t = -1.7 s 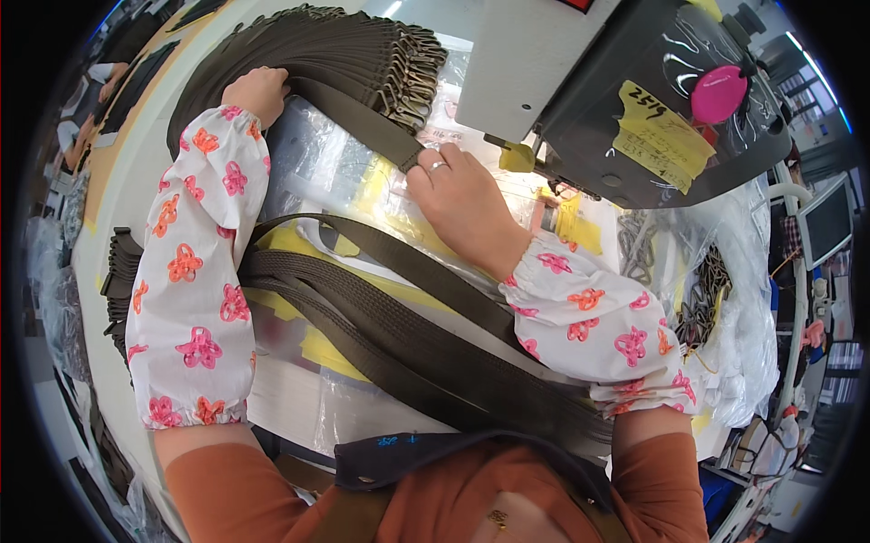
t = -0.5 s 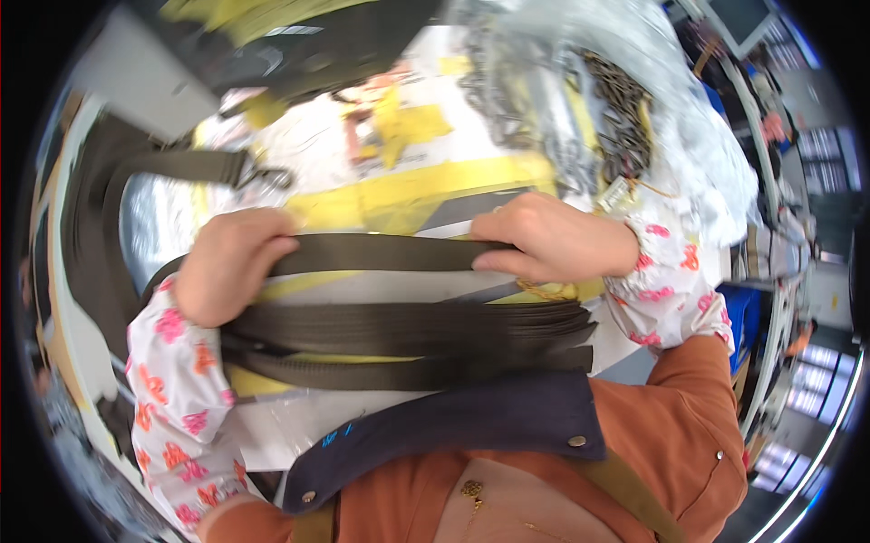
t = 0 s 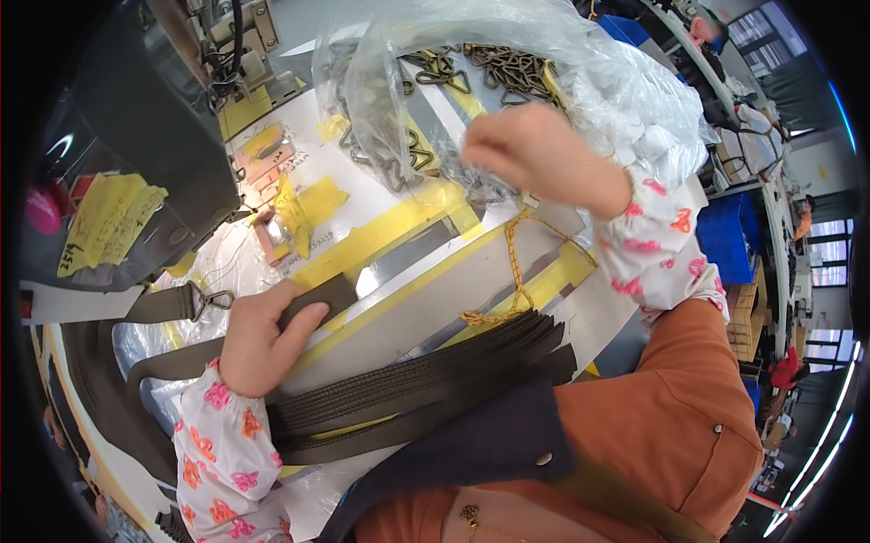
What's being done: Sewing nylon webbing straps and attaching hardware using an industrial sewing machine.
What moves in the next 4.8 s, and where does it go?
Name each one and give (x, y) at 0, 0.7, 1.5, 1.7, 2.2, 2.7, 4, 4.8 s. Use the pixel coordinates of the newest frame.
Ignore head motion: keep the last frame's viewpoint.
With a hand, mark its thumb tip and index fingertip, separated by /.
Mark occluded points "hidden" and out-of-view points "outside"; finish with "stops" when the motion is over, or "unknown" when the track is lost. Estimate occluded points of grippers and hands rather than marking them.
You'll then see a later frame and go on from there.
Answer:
olive nylon webbing strap: (177, 364) (177, 367) (164, 372) (162, 343) (154, 378) (166, 392) (168, 358) (172, 316)
bronze metal snap hook: hidden (520, 102) (372, 193) (314, 240) (343, 297) (337, 293) (365, 242) (317, 209)
left hand: (325, 313)/(312, 305) (321, 304)/(308, 302) (290, 287)/(293, 269) (276, 278)/(267, 276) (274, 273)/(273, 260) (288, 291)/(275, 244) (277, 263)/(270, 238) (266, 266)/(276, 228)
right hand: (469, 168)/(475, 162) (525, 112)/(529, 109) (300, 277)/(294, 259) (271, 263)/(288, 247) (289, 264)/(310, 291) (287, 239)/(307, 274) (287, 208)/(292, 242) (285, 250)/(290, 198)

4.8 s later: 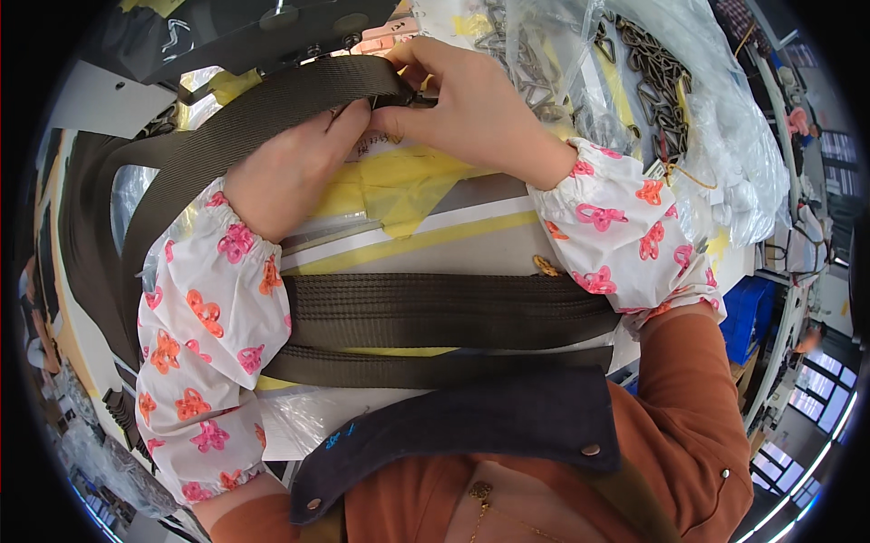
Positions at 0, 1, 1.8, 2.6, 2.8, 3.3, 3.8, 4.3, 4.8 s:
olive nylon webbing strap: (204, 149) (186, 162) (171, 177) (169, 170) (163, 164) (162, 147) (162, 165) (160, 165) (147, 167)
left hand: (335, 139)/(369, 100) (337, 166)/(355, 120) (324, 130)/(345, 108) (311, 114)/(341, 93) (309, 108)/(338, 86) (295, 98)/(316, 85) (326, 123)/(337, 102) (328, 131)/(331, 120) (314, 104)/(333, 90)
right hand: (371, 126)/(394, 76) (397, 120)/(378, 102) (409, 125)/(384, 103) (428, 111)/(394, 93) (433, 99)/(392, 77) (420, 92)/(389, 72) (420, 117)/(388, 96) (412, 116)/(393, 105) (415, 94)/(383, 86)

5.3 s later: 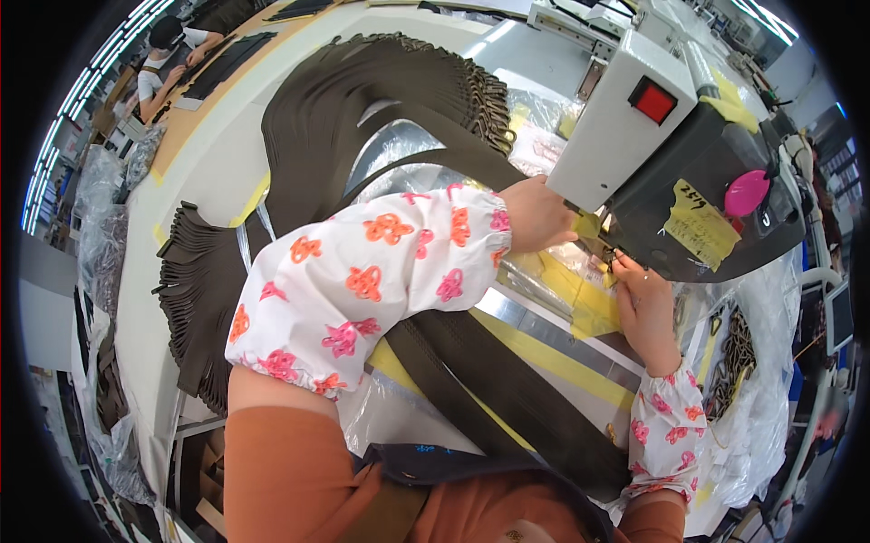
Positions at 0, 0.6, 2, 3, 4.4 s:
olive nylon webbing strap: (449, 159) (495, 193) (499, 157) stops
bronze metal snap hook: (610, 255) (623, 282) (564, 219) stops
olive nylon webbing strap: hidden hidden (532, 247) (492, 234) (487, 225)
bronze metal snap hook: hidden hidden hidden (754, 380) (594, 342)
left hand: (573, 236)/(569, 224) (485, 190)/(479, 179) (535, 339)/(547, 325) (600, 324)/(587, 316) (594, 295)/(596, 289)
right hand: (625, 283)/(616, 268) (608, 294)/(619, 285) (573, 398)/(582, 389) (745, 374)/(748, 375) (608, 302)/(586, 320)

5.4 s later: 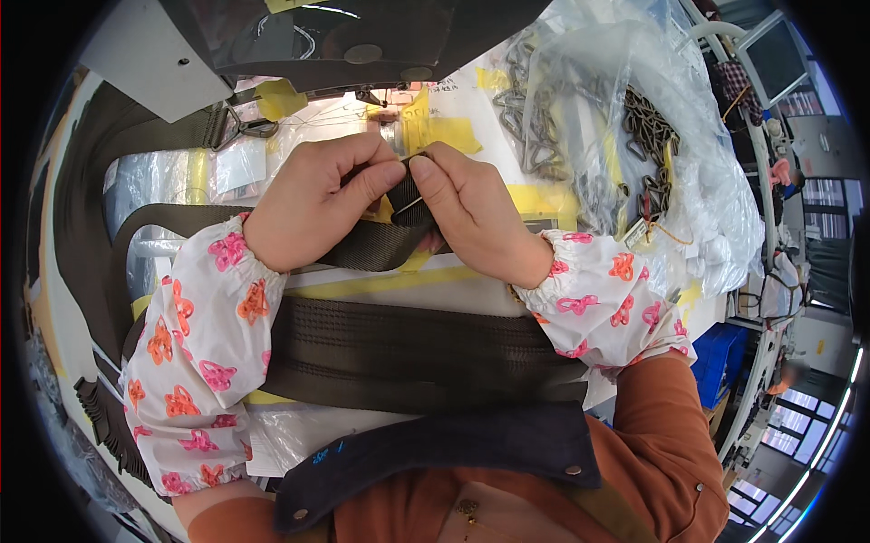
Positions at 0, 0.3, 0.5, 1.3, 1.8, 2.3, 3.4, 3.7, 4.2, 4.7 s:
olive nylon webbing strap: (190, 217) (190, 221) (217, 189) (214, 158) (222, 167) (213, 152) (195, 167) (193, 165) (195, 159) (184, 155)
bronze metal snap hook: (438, 240) (438, 238) (473, 200) (445, 143) (446, 130) hidden hidden hidden hidden hidden
left hand: (397, 170)/(382, 177) (394, 169)/(379, 170) (424, 228)/(441, 212) (351, 168)/(381, 135) (365, 176)/(383, 142) (353, 185)/(371, 150) (349, 164)/(378, 140) (346, 155)/(378, 135) (346, 149)/(363, 130) (340, 132)/(361, 115)
right hand: (414, 162)/(419, 190) (416, 160)/(421, 183) (437, 118)/(421, 146) (399, 158)/(422, 107) (413, 152)/(411, 109) (415, 160)/(398, 135) (425, 172)/(411, 152) (432, 171)/(411, 146) (432, 166)/(413, 144) (428, 148)/(415, 132)

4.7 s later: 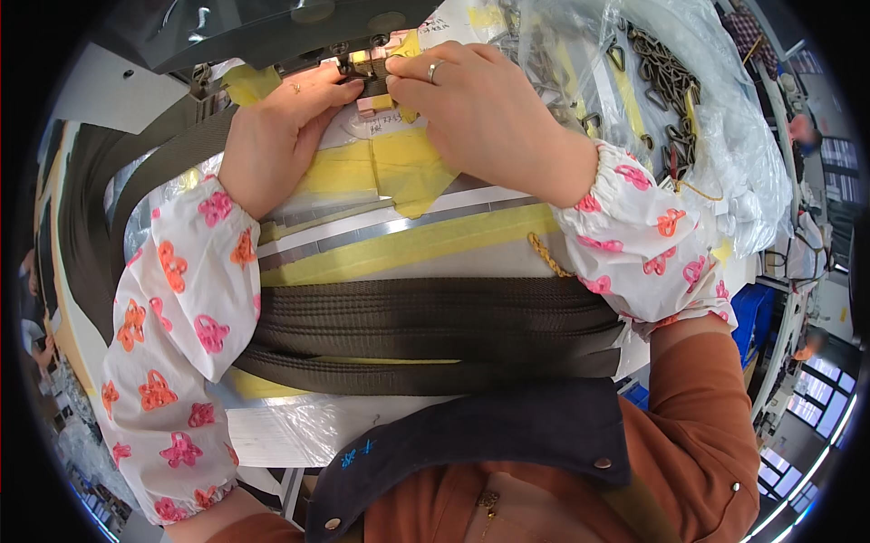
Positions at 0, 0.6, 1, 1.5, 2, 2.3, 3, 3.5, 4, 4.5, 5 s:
olive nylon webbing strap: (170, 159) (163, 146) (170, 164) (167, 168) (168, 148) (161, 148) (229, 144) (148, 140) (142, 135) stops
bronze metal snap hook: hidden hidden hidden hidden hidden hidden (408, 87) (229, 130) (228, 109) stops
olive nylon webbing strap: hidden hidden hidden hidden hidden hidden hidden hidden (187, 292) (203, 199) (200, 202)
left hand: (331, 106)/(350, 85) (317, 91)/(339, 73) (336, 128)/(349, 108) (340, 137)/(344, 124) (327, 103)/(339, 93) (321, 96)/(331, 82) (219, 137)/(217, 128) (124, 150)/(122, 144) (313, 274)/(301, 276) (406, 253)/(408, 211) (451, 187)/(418, 183)
right hand: (428, 109)/(411, 94) (426, 92)/(401, 74) (437, 129)/(398, 100) (433, 130)/(398, 108) (428, 99)/(401, 84) (419, 95)/(396, 83) (419, 114)/(418, 94) (276, 200)/(269, 187) (428, 285)/(437, 248) (474, 254)/(475, 239) (604, 31)/(606, 17)

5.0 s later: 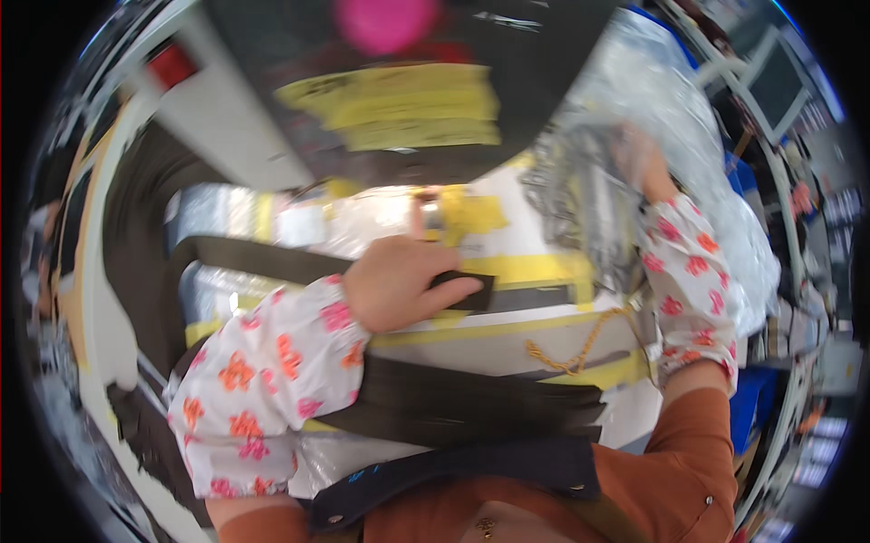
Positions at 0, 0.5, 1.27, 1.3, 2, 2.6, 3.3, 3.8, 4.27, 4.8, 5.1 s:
olive nylon webbing strap: (265, 259) (234, 262) (239, 219) (238, 219) (234, 228) (235, 258) (251, 278) (238, 274) (237, 273) (263, 251) (263, 247)
bronze metal snap hook: hidden (569, 239) (498, 218) (498, 220) (502, 221) (480, 272) (482, 278) (487, 274) (492, 270) (498, 265) (499, 264)
left hand: (472, 291)/(446, 283) (457, 241)/(449, 236) (465, 220)/(450, 224) (465, 221)/(450, 225) (471, 231)/(461, 227) (438, 223)/(433, 218) (430, 259)/(452, 224) (441, 243)/(431, 241) (441, 239)/(430, 240) (455, 271)/(457, 256) (419, 248)/(429, 217)
right hand: (612, 145)/(615, 131) (587, 237)/(581, 227) (509, 216)/(500, 196) (507, 217)/(499, 198) (505, 213)/(516, 207) (467, 220)/(457, 250) (465, 214)/(453, 251) (455, 235)/(464, 251) (454, 243)/(465, 249) (470, 201)/(450, 225) (464, 205)/(443, 231)

